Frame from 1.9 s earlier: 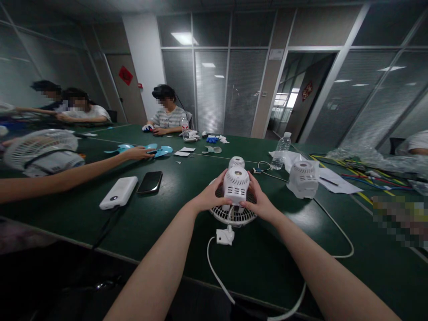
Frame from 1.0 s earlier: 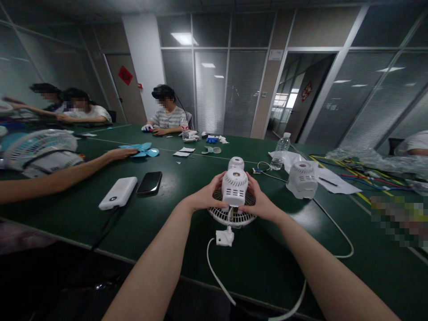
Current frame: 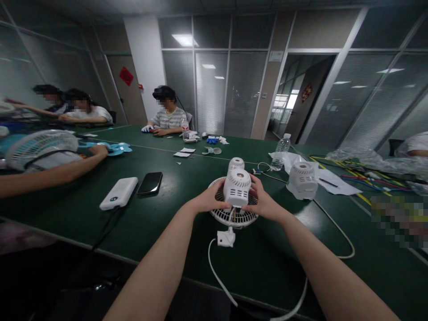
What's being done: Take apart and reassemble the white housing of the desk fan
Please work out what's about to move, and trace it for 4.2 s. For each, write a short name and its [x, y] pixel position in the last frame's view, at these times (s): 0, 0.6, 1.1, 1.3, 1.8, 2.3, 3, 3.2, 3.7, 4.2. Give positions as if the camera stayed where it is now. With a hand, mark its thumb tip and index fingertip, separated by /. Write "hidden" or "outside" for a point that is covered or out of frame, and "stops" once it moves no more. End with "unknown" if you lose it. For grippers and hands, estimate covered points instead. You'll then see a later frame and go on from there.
white fan grille with motor and cord: [234, 211] [234, 211] [232, 209] [232, 210] [232, 213] [231, 214] [229, 215] [247, 220] [333, 238] [330, 236]
white vented motor housing: [237, 187] [237, 187] [239, 188] [240, 187] [242, 189] [241, 189] [240, 192] [264, 202] [358, 225] [356, 225]
left hand: [230, 207]/[229, 178] [230, 206]/[229, 177] [223, 190]/[224, 184] [225, 190]/[225, 191] [232, 198]/[228, 178] [232, 206]/[229, 183] [225, 198]/[223, 178] [217, 188]/[217, 181] [218, 194]/[220, 190] [218, 194]/[220, 190]
right hand: [243, 208]/[248, 173] [242, 207]/[248, 173] [252, 191]/[256, 172] [251, 193]/[255, 176] [247, 206]/[249, 183] [247, 204]/[248, 185] [246, 213]/[250, 192] [266, 223]/[276, 211] [348, 245]/[375, 249] [351, 237]/[390, 217]

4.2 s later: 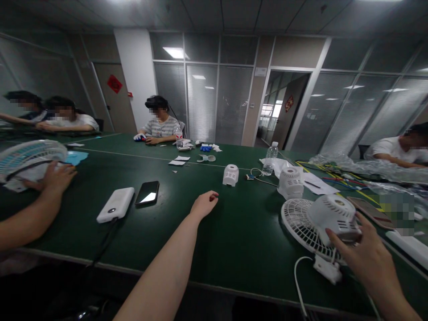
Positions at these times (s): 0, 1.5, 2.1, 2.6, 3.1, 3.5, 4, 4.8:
white fan grille with motor and cord: [314, 229] [312, 225] [312, 225] [312, 225] [268, 214] [231, 202] stops
white vented motor housing: [332, 218] [305, 161] [292, 172] stops
white vented motor housing with label: [231, 175] [231, 175] [231, 175] [231, 175] [231, 175] [231, 175] [231, 173] [252, 173]
left hand: [217, 199]/[218, 195] [217, 199]/[218, 195] [217, 198]/[218, 195] [217, 199]/[219, 195] [219, 198]/[219, 195] [216, 191]/[214, 186] [215, 190]/[213, 184] [217, 191]/[222, 187]
right hand: [330, 228]/[356, 209] [302, 169]/[326, 156] [287, 175]/[305, 168] [346, 223]/[354, 208] [272, 222]/[276, 205] [234, 208]/[238, 193] [236, 177]/[240, 168] [252, 176]/[262, 169]

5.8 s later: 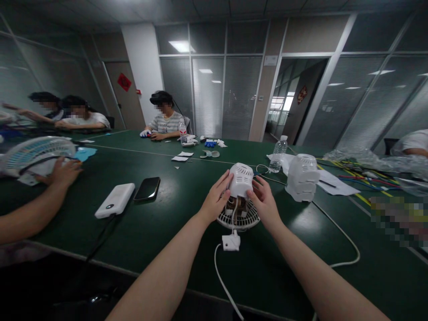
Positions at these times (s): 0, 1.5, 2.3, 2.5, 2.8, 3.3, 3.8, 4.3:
left hand: [231, 190]/[233, 174] [226, 186]/[226, 173] [234, 197]/[227, 173] [234, 197]/[226, 172] [234, 196]/[227, 173] [234, 195]/[227, 173] [235, 198]/[227, 174] [237, 202]/[228, 175]
right hand: [249, 190]/[256, 175] [250, 197]/[253, 181] [246, 200]/[253, 181] stops

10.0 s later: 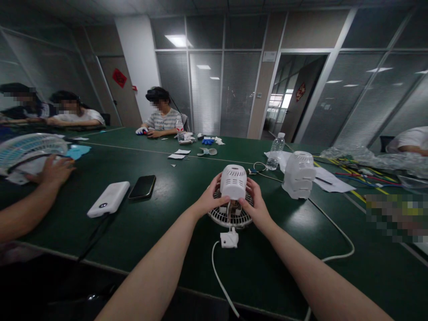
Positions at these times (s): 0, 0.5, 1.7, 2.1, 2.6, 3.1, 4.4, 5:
left hand: [229, 199]/[223, 172] [229, 202]/[224, 173] [226, 211]/[225, 176] [227, 211]/[224, 176] [230, 208]/[224, 174] [228, 209]/[224, 176] [229, 210]/[225, 176] [229, 211]/[226, 181]
right hand: [240, 198]/[247, 178] [240, 201]/[248, 177] [238, 208]/[245, 180] stops

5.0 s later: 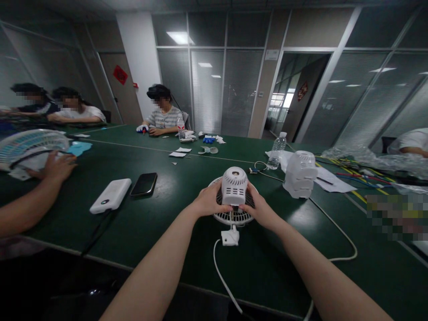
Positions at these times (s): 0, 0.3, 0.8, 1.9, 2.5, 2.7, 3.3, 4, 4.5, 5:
white fan grille with motor and cord: [231, 209] [234, 205] [231, 208] [229, 212] [228, 197] [229, 197] [235, 200] stops
left hand: [230, 209]/[228, 180] [228, 206]/[223, 176] [224, 190]/[223, 188] [228, 200]/[227, 176] [230, 198]/[229, 188] [231, 196]/[229, 187] [230, 201]/[220, 176] [232, 202]/[220, 174] [228, 199]/[218, 184] [229, 201]/[220, 184]
right hand: [240, 206]/[245, 179] [252, 196]/[256, 175] [245, 203]/[252, 183] [245, 205]/[248, 185] [242, 200]/[252, 180] [250, 200]/[253, 181] [251, 201]/[246, 187] [249, 195]/[249, 197] [251, 197]/[249, 197] [239, 202]/[245, 177]

